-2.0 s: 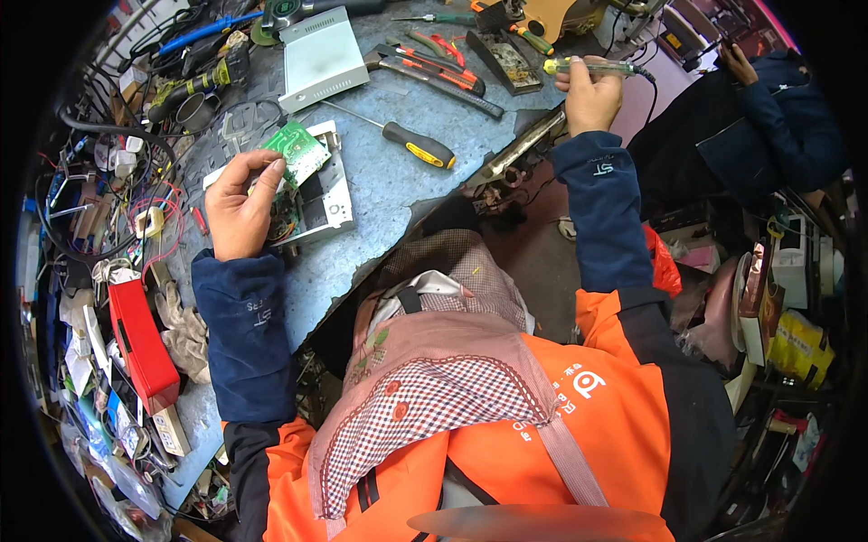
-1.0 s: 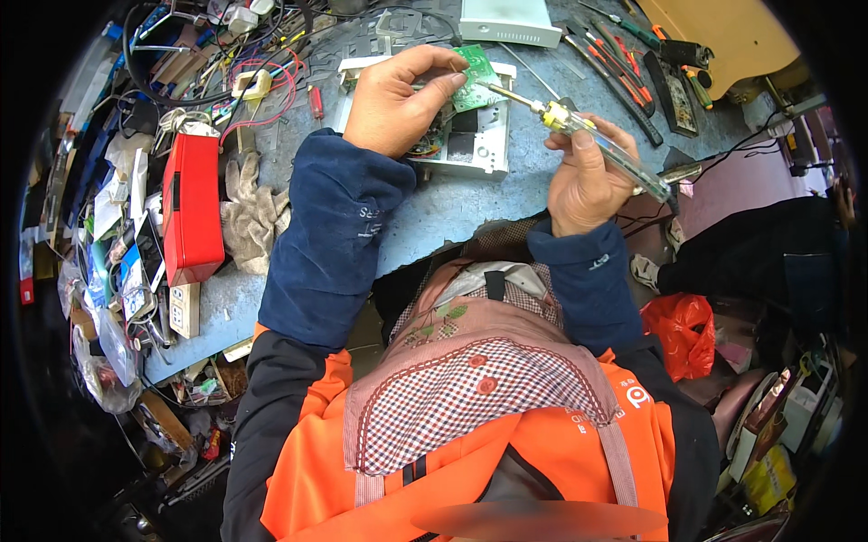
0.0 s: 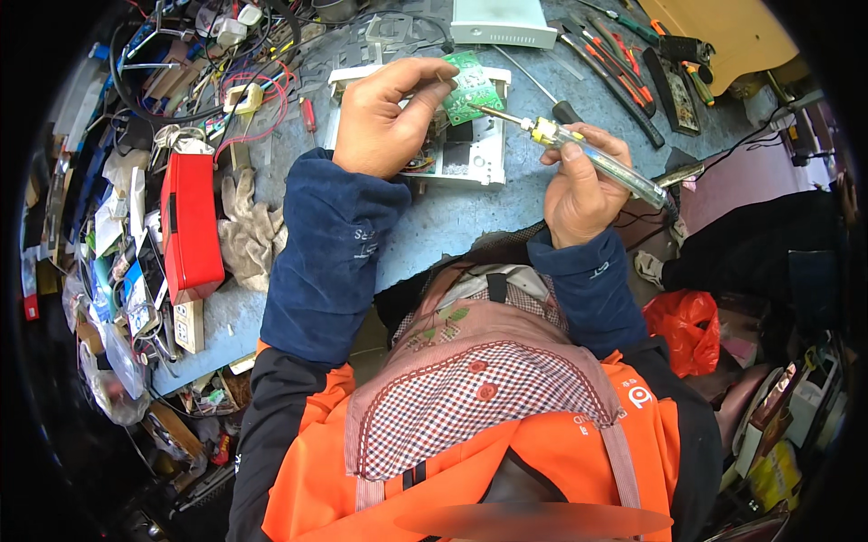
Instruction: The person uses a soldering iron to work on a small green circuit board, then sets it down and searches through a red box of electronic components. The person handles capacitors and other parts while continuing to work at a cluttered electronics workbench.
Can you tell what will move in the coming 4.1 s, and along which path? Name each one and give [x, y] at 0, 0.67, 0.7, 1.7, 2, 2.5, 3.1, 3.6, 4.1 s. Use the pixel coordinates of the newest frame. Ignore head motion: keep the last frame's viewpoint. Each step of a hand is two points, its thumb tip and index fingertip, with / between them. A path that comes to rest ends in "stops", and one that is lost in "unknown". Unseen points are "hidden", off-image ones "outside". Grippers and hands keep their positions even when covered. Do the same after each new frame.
soldering iron with clear handle: [572, 145] [592, 135] [591, 133] [557, 105] [553, 96] [559, 100] [560, 119] [564, 114] [567, 160]
small green circuit board: [471, 87] [468, 87] [468, 88] [508, 90] [515, 93] [531, 72] [495, 80] [465, 88] [460, 89]
thin wooden toothpick: hidden hidden hidden [429, 45] [384, 32] [422, 34] [471, 40] hidden hidden
left hand: [443, 90]/[451, 73] [439, 86]/[445, 70] [439, 86]/[446, 69] [441, 64]/[451, 49] [400, 42]/[405, 36] [361, 50]/[376, 37] [463, 62]/[480, 53] [449, 87]/[457, 78] [441, 88]/[444, 81]
right hand: [569, 148]/[588, 131] [593, 134]/[610, 115] [591, 135]/[609, 114] [500, 134]/[546, 68] [508, 136]/[556, 62] [517, 133]/[559, 57] [496, 138]/[554, 64] [531, 117]/[558, 78] [568, 163]/[568, 135]

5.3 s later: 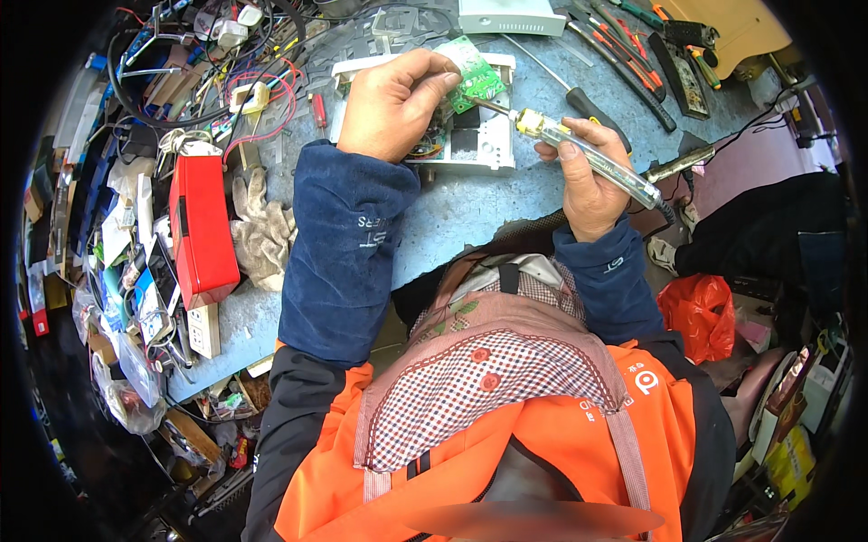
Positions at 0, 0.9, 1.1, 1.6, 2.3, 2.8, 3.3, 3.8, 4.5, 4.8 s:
right hand: [560, 145]/[563, 120] [557, 146]/[562, 124] [556, 145]/[560, 124] [567, 124]/[562, 108] [569, 121]/[563, 106] [570, 121]/[563, 105] [576, 127]/[569, 109] [570, 129]/[564, 112] stops

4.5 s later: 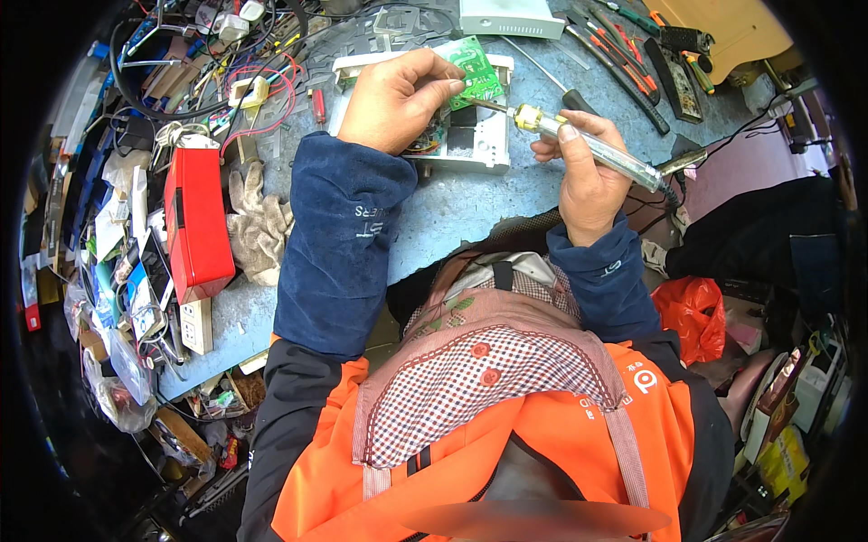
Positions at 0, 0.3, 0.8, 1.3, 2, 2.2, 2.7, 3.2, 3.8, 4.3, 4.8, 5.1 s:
soldering iron with clear handle: [564, 133] [564, 134] [564, 134] [565, 135] [566, 134] [566, 134] [566, 134] [566, 139] [575, 140] [738, 125] [746, 70] [731, 65]
right hand: [566, 129]/[559, 113] [562, 131]/[559, 115] [560, 132]/[558, 116] [558, 133]/[559, 117] [559, 133]/[559, 116] [562, 131]/[559, 116] [558, 133]/[559, 116] [554, 138]/[557, 119] [568, 139]/[570, 120] [734, 118]/[725, 106] [729, 50]/[726, 52] [710, 56]/[695, 55]

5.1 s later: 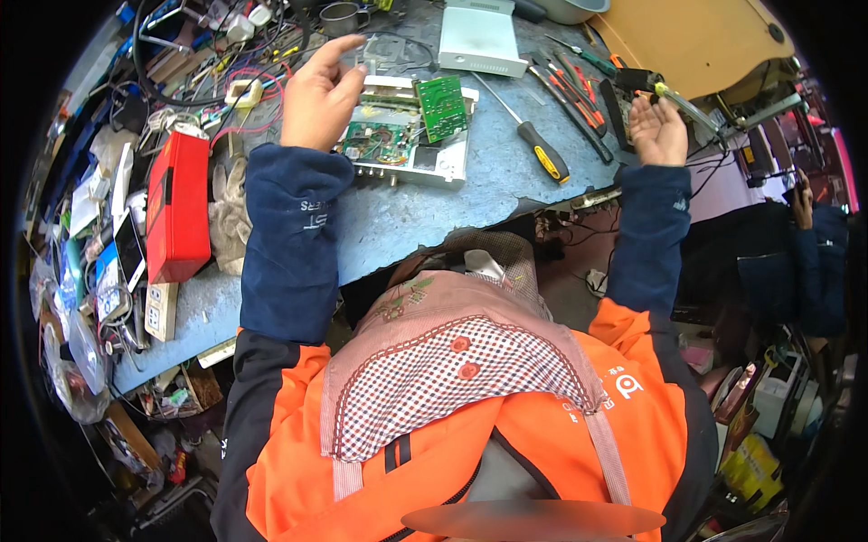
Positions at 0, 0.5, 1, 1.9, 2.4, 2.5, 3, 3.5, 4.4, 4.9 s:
small green circuit board: [442, 108] [450, 118] [471, 118] [467, 141] [473, 109] stops
red tin box of components: [184, 206] [184, 206] [184, 206] [184, 206] [184, 206] [184, 206] [184, 206] [178, 191] [205, 315] [301, 262]
red tin lid with black band: [164, 196] [164, 196] [164, 196] [164, 196] [164, 196] [164, 196] [164, 196] [159, 193] [175, 310] [290, 252]
left hand: [362, 69]/[364, 48] [370, 69]/[371, 51] [368, 65]/[367, 50] [368, 72]/[372, 55] [365, 76]/[365, 57] [352, 71]/[351, 49] [292, 144]/[274, 123] [197, 198]/[142, 209] [195, 412]/[136, 360] [297, 328]/[233, 268]
right hand: [658, 94]/[646, 94] [428, 114]/[465, 70] [447, 128]/[469, 100] [442, 159]/[477, 131] [462, 180]/[489, 162] [462, 187]/[480, 176] [498, 135]/[504, 125] [501, 151]/[505, 146] [484, 174]/[486, 169] [347, 272]/[362, 196]

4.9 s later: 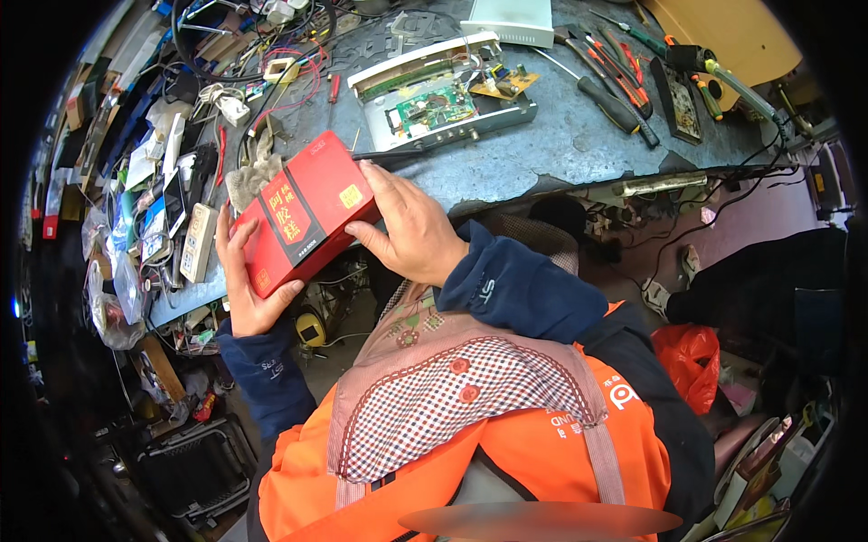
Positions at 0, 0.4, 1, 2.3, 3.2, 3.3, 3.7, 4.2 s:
red tin box of components: [309, 222] [310, 219] [301, 222] [410, 185] [419, 186] [416, 185] [389, 189] [389, 189]
red tin lid with black band: [296, 211] [267, 198] [238, 165] [224, 178] stops
small clear zip bag of parts: hidden hidden [271, 254] [353, 196] [296, 158] [299, 135] [319, 94] [338, 132]
left hand: [301, 283]/[252, 223] [266, 277]/[242, 214] [235, 196]/[208, 190] [372, 207]/[352, 175] [270, 135]/[272, 124] [276, 112]/[283, 79] [293, 47]/[321, 30] [364, 87]/[364, 89]
right hand: [350, 235]/[367, 162] [342, 236]/[365, 171] [353, 237]/[354, 179] [493, 126]/[488, 110] [502, 137]/[497, 125] [500, 131]/[498, 115] [387, 166]/[369, 153] [400, 201]/[380, 198]

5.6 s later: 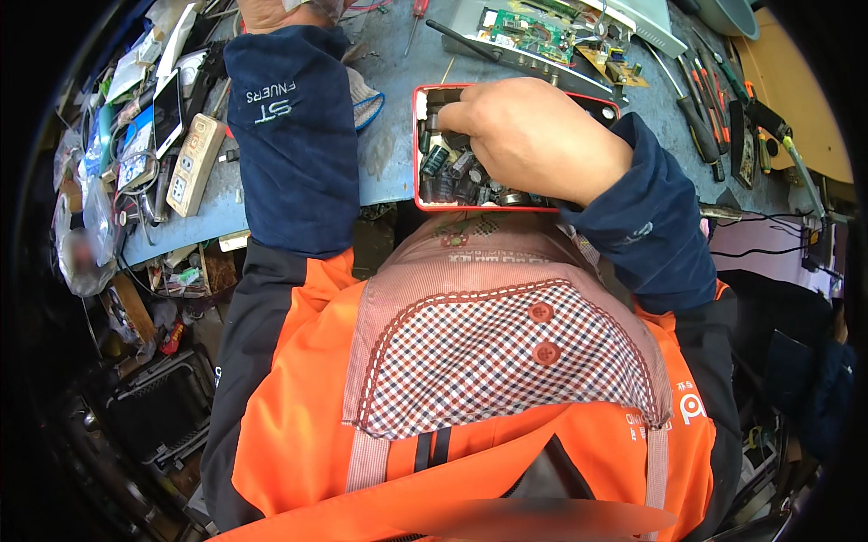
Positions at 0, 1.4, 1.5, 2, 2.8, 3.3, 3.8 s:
small clear zip bag of parts: [315, 7] hidden hidden outside hidden hidden hidden
right hand: [481, 136]/[461, 127] [462, 134]/[457, 123] [469, 128]/[460, 118] [526, 119]/[506, 102] [500, 145]/[475, 121] [458, 143]/[456, 130] [465, 120]/[455, 108]

